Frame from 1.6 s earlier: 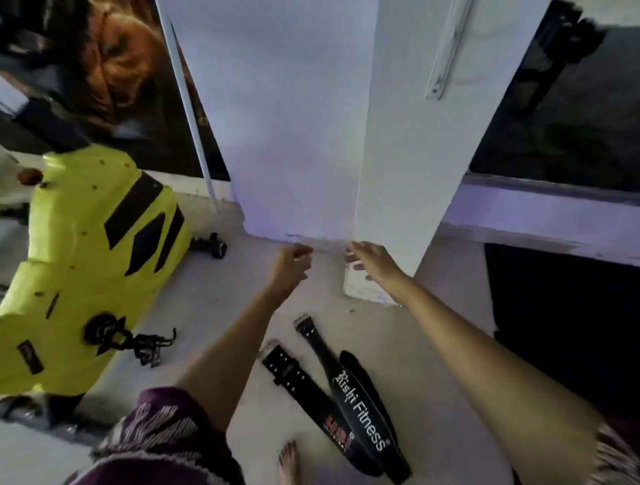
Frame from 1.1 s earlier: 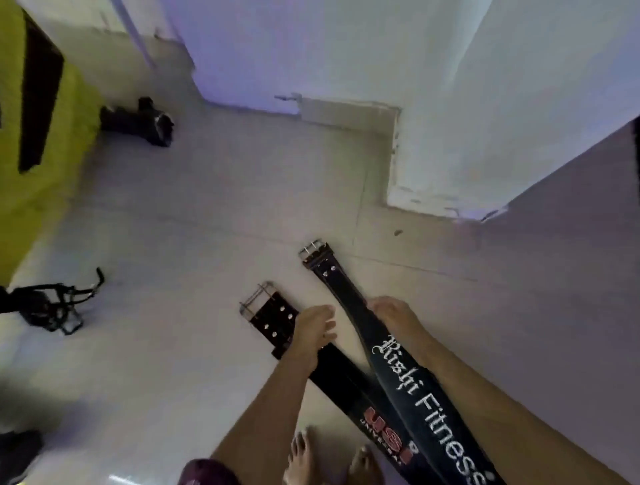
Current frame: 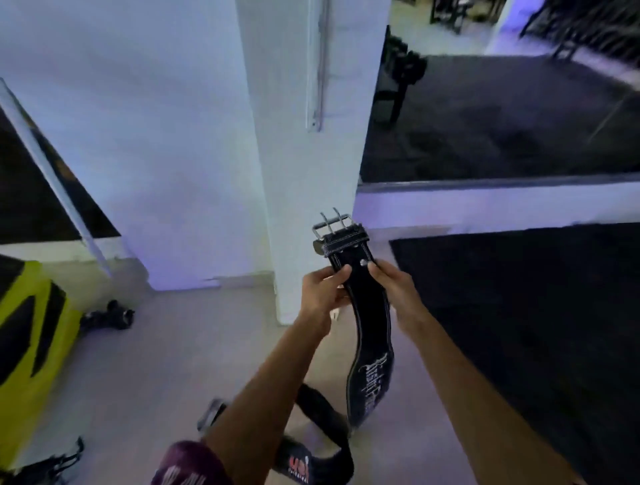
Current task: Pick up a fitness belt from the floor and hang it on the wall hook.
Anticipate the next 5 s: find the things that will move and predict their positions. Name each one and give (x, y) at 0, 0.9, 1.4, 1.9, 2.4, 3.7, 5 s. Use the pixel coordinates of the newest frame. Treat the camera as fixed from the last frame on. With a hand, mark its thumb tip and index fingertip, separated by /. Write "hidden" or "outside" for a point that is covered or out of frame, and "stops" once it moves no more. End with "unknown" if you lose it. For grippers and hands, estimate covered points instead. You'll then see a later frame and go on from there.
black Rishi Fitness belt: (371, 375) (494, 430) (428, 422) (477, 399) (436, 360) (416, 372) (404, 316)
left hand: (352, 270)/(358, 271) (404, 188)/(412, 172) (432, 57)/(435, 8) (438, 111)/(434, 105) (373, 337)/(372, 334) (405, 228)/(405, 201) outside
right hand: (365, 269)/(355, 268) (448, 44)/(438, 26) (416, 142)/(419, 155) (478, 64)/(443, 61) (509, 56)/(488, 55) (448, 121)/(426, 122) outside

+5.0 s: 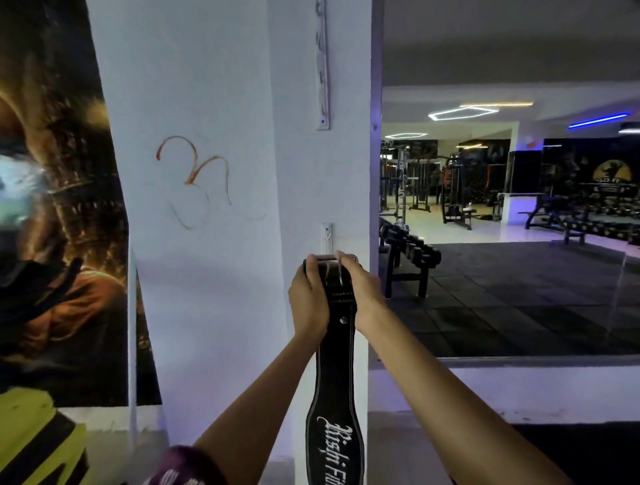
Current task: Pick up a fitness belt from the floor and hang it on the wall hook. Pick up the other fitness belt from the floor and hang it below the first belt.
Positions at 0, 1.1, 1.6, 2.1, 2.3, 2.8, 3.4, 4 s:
black Rishi Fitness belt: (335, 448) (317, 170) (321, 182) (319, 216) (319, 230) (175, 266) stops
left hand: (310, 256)/(331, 266) (297, 69)/(299, 78) (314, 80)/(312, 99) (317, 143)/(323, 140) (314, 223)/(318, 224) (290, 334)/(293, 336) outside outside
right hand: (334, 256)/(328, 271) (335, 61)/(336, 75) (320, 81)/(325, 93) (325, 150)/(327, 132) (337, 225)/(335, 219) (345, 322)/(345, 333) outside outside

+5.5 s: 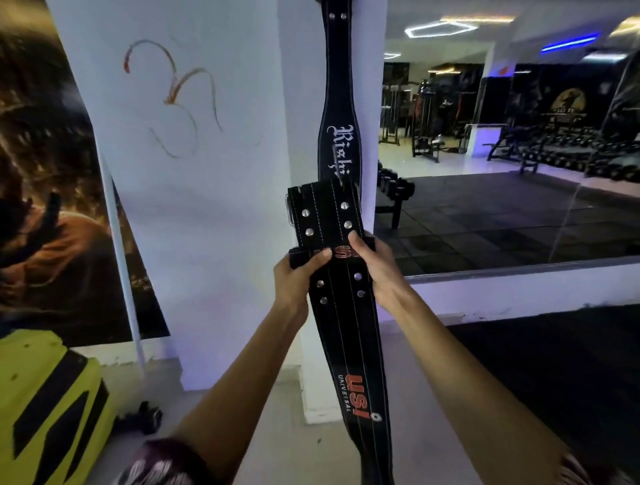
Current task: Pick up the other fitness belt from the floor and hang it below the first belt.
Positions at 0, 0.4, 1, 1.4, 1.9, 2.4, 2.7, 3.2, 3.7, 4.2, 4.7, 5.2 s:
black USI belt with red logo: (355, 385) (357, 372) (354, 363) (357, 372) (357, 349) (357, 350) (363, 361) (366, 379) (360, 380) (353, 386) (361, 377) (349, 223)
left hand: (331, 254)/(325, 249) (341, 234)/(336, 231) (353, 262)/(353, 254) (347, 378)/(353, 376) (343, 245)/(348, 244) (349, 242)/(354, 238) (360, 259)/(364, 253) (343, 269)/(344, 262) (341, 219)/(358, 223) (337, 202)/(350, 216) (315, 203)/(332, 219) (312, 99)/(326, 120)
right hand: (342, 234)/(340, 237) (370, 286)/(366, 277) (370, 232)/(369, 237) (372, 230)/(371, 235) (363, 274)/(362, 261) (376, 381)/(376, 380) (373, 244)/(371, 240) (362, 275)/(362, 270) (392, 213)/(361, 227) (385, 205)/(364, 212) (373, 203)/(355, 215) (371, 102)/(354, 117)

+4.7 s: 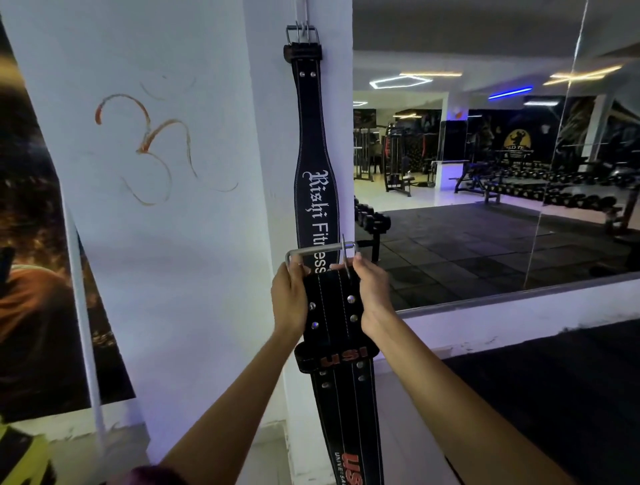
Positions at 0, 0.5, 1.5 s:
black USI belt with red logo: (352, 455) (329, 272) (305, 122)
left hand: (292, 254)/(310, 270) (285, 151)/(300, 169) outside
right hand: (352, 251)/(335, 265) (344, 152)/(328, 166) (313, 7)/(311, 14)

